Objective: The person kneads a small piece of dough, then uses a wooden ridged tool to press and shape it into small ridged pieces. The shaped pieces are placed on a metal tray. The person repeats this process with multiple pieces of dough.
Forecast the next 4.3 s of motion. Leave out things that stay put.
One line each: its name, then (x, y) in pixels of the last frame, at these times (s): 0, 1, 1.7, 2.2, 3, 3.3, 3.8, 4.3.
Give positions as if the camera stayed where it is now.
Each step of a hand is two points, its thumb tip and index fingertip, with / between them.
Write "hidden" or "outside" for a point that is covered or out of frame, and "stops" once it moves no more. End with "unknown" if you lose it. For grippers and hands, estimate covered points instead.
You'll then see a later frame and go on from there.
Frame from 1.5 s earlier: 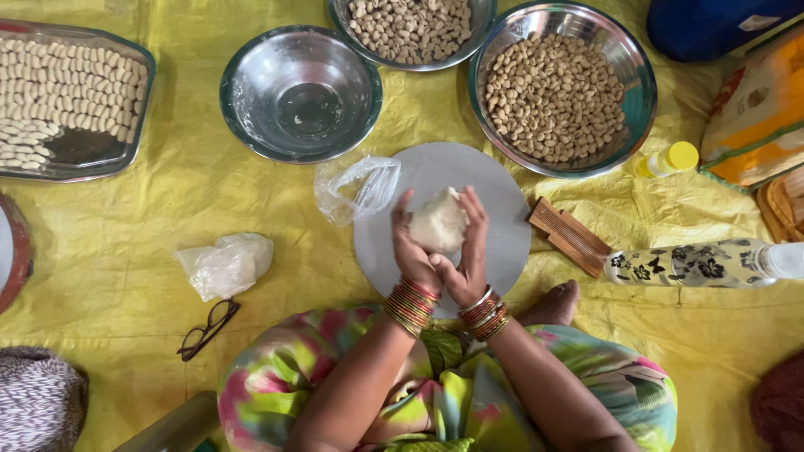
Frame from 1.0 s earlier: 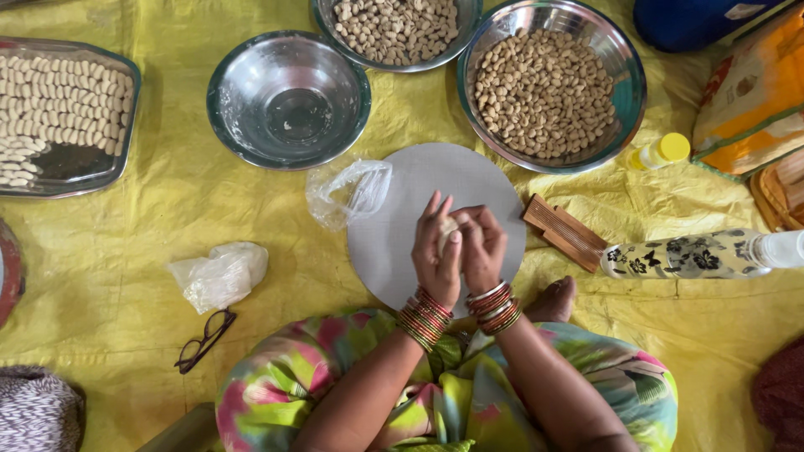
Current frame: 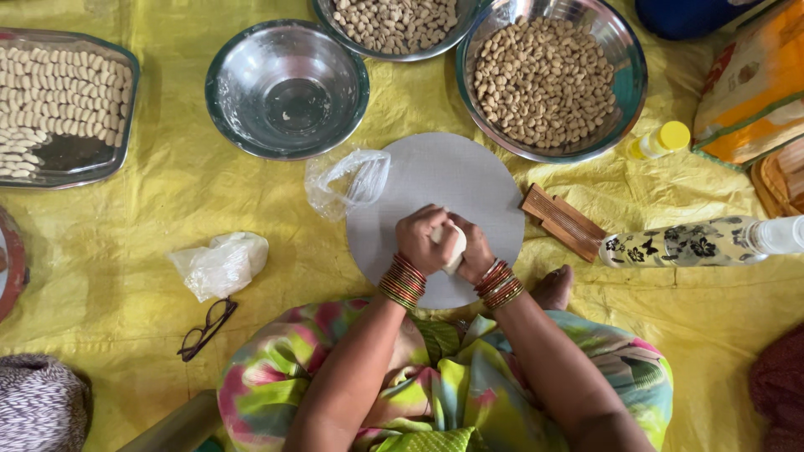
large dough ball: (450, 242) (466, 228) (453, 253) (429, 224) (469, 228) (446, 236) (459, 249) (429, 223)
left hand: (450, 221)/(445, 227) (444, 216)/(455, 187) (474, 245)/(464, 242) (391, 206)/(406, 202) (446, 215)/(433, 195) (428, 207)/(441, 215) (477, 237)/(468, 238) (396, 197)/(406, 201)
right hand: (454, 219)/(436, 214) (489, 211)/(474, 201) (448, 237)/(449, 231) (452, 237)/(461, 190) (498, 198)/(486, 203) (432, 253)/(448, 220) (440, 246)/(447, 231) (488, 220)/(455, 182)

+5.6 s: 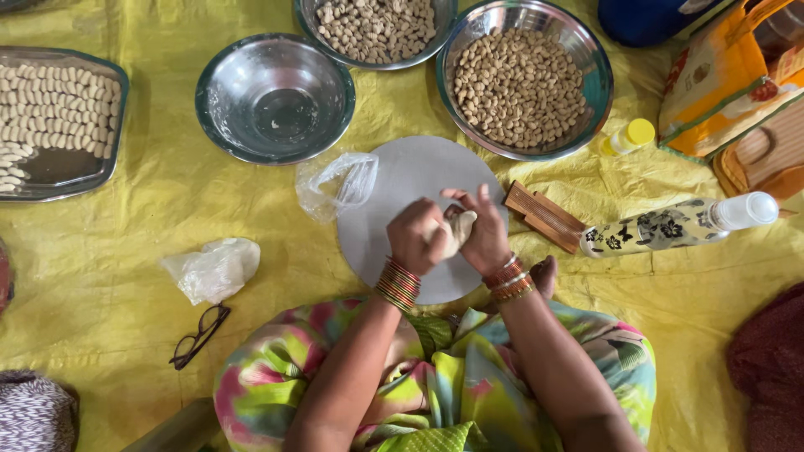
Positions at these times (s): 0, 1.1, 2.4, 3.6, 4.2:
large dough ball: (454, 230) (421, 230) (557, 228) (422, 202) (441, 221)
left hand: (447, 223)/(438, 225) (410, 209)/(425, 219) (337, 174)/(340, 149) (386, 191)/(385, 190) (374, 188)/(388, 188)
right hand: (491, 189)/(447, 196) (409, 269)/(413, 236) (567, 284)/(574, 262) (416, 169)/(425, 176) (421, 255)/(434, 227)

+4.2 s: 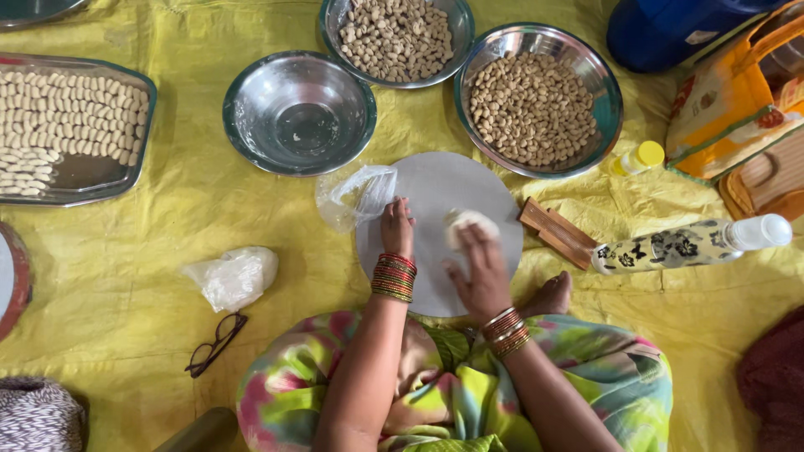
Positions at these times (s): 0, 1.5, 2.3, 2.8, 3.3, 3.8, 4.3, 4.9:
large dough ball: (469, 229) (465, 234) (468, 210) (464, 250) (445, 245) (451, 210) (452, 232) (460, 222)
left hand: (396, 198)/(409, 199) (480, 236)/(469, 212) (484, 189)/(467, 194) (489, 296)/(483, 255) (488, 249)/(478, 244) (488, 191)/(476, 191) (487, 267)/(481, 239) (469, 201)/(456, 205)
right hand: (448, 261)/(462, 235) (500, 226)/(479, 233) (505, 212)/(487, 226) (534, 218)/(504, 221) (537, 215)/(504, 214) (527, 206)/(497, 212) (529, 208)/(497, 214) (519, 202)/(491, 213)

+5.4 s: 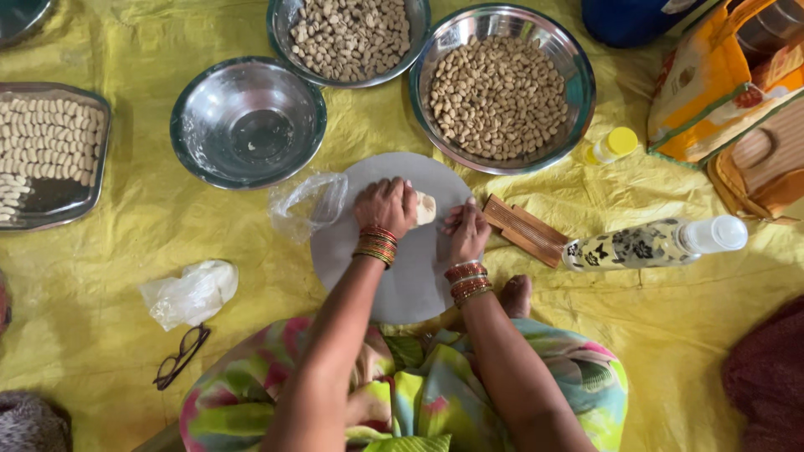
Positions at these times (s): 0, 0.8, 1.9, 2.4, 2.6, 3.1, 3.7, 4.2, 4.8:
large dough ball: (412, 207) (394, 237) (401, 252) (395, 263) (398, 257) (402, 223) (409, 242) (413, 230) (404, 234)
left hand: (409, 186)/(401, 191) (449, 232)/(439, 228) (445, 282)/(438, 260) (427, 243)/(410, 243) (425, 224)/(412, 234) (422, 228)/(405, 217) (411, 266)/(399, 212) (417, 256)/(405, 204) (414, 251)/(411, 206)
right hand: (473, 200)/(453, 212) (480, 202)/(466, 210) (473, 200)/(456, 214) (465, 199)/(451, 212) (462, 199)/(449, 214) (460, 199)/(448, 214) (414, 261)/(422, 212) (406, 249)/(410, 209) (407, 239)/(410, 222)

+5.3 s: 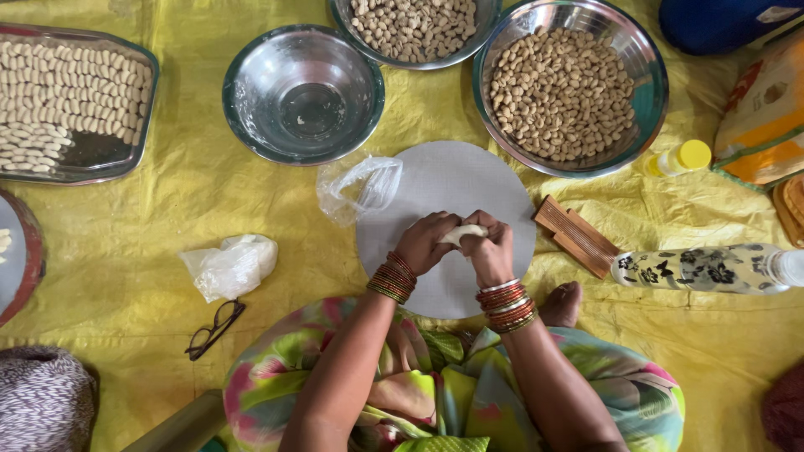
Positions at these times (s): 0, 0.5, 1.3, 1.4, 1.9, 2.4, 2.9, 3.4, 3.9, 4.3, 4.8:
large dough ball: (452, 234) (416, 209) (462, 229) (465, 227) (476, 232) (454, 258) (390, 248) (355, 260) (279, 218) stops
small dough piece: hidden (479, 197) (469, 207) (468, 208) (468, 208) (468, 208) (468, 208) (468, 208) (468, 208) (463, 220) (435, 243)
clear plastic bag: (359, 188) (359, 188) (359, 188) (359, 188) (365, 182) (366, 184) (371, 249) (356, 237) (300, 211) stops
left hand: (460, 242)/(460, 219) (418, 196)/(418, 180) (437, 204)/(433, 168) (443, 208)/(432, 163) (370, 180)/(354, 162) (348, 200)/(351, 196) (352, 282)/(357, 223) (319, 253)/(315, 198) (355, 266)/(353, 245) (372, 239)/(369, 236) (422, 220)/(441, 225)
right hand: (467, 240)/(461, 229) (475, 218)/(479, 192) (492, 200)/(453, 183) (489, 207)/(460, 181) (489, 214)/(480, 206) (479, 232)/(458, 223) (401, 288)/(396, 243) (416, 263)/(383, 240) (467, 250)/(488, 203) (461, 238)/(473, 207) (444, 261)/(439, 228)

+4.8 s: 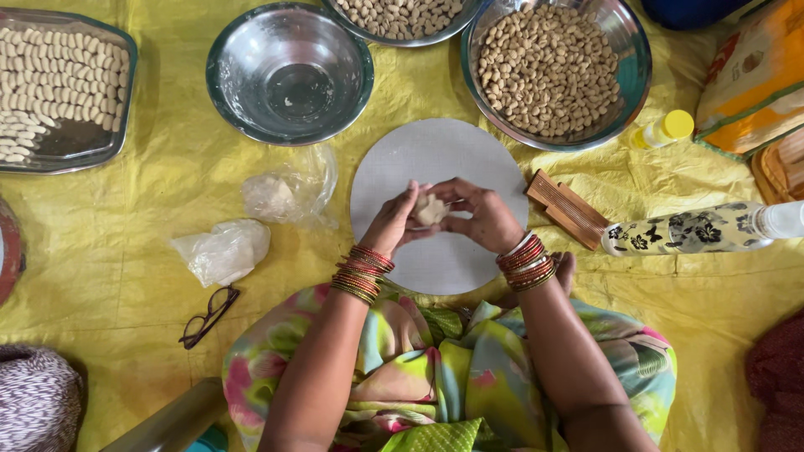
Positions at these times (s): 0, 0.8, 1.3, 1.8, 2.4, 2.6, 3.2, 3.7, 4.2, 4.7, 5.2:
small dough piece: (428, 210) (407, 224) (405, 226) (401, 223) (402, 223) (401, 222) (403, 222) (404, 220) (403, 220) (395, 213) (370, 205)
wooden ridged comb tool: (568, 208) (568, 208) (568, 208) (560, 199) (563, 202) (558, 198) (552, 197) (576, 213) (565, 167) (534, 162) (419, 198)
left hand: (416, 187)/(433, 194) (413, 202)/(419, 199) (414, 205)/(419, 203) (409, 202)/(414, 199) (409, 201)/(414, 199) (409, 201)/(414, 199) (410, 202)/(415, 200) (406, 202)/(414, 197) (406, 202)/(411, 198) (394, 194)/(401, 190) (368, 185)/(371, 178)
right hand: (439, 226)/(433, 193) (477, 241)/(505, 236) (472, 246)/(490, 233) (558, 188)/(554, 192) (559, 197)/(567, 197) (557, 199)/(553, 201) (522, 200)/(516, 201) (532, 200)/(543, 172) (563, 154)/(616, 125) (508, 178)/(524, 159) (399, 252)/(379, 237)

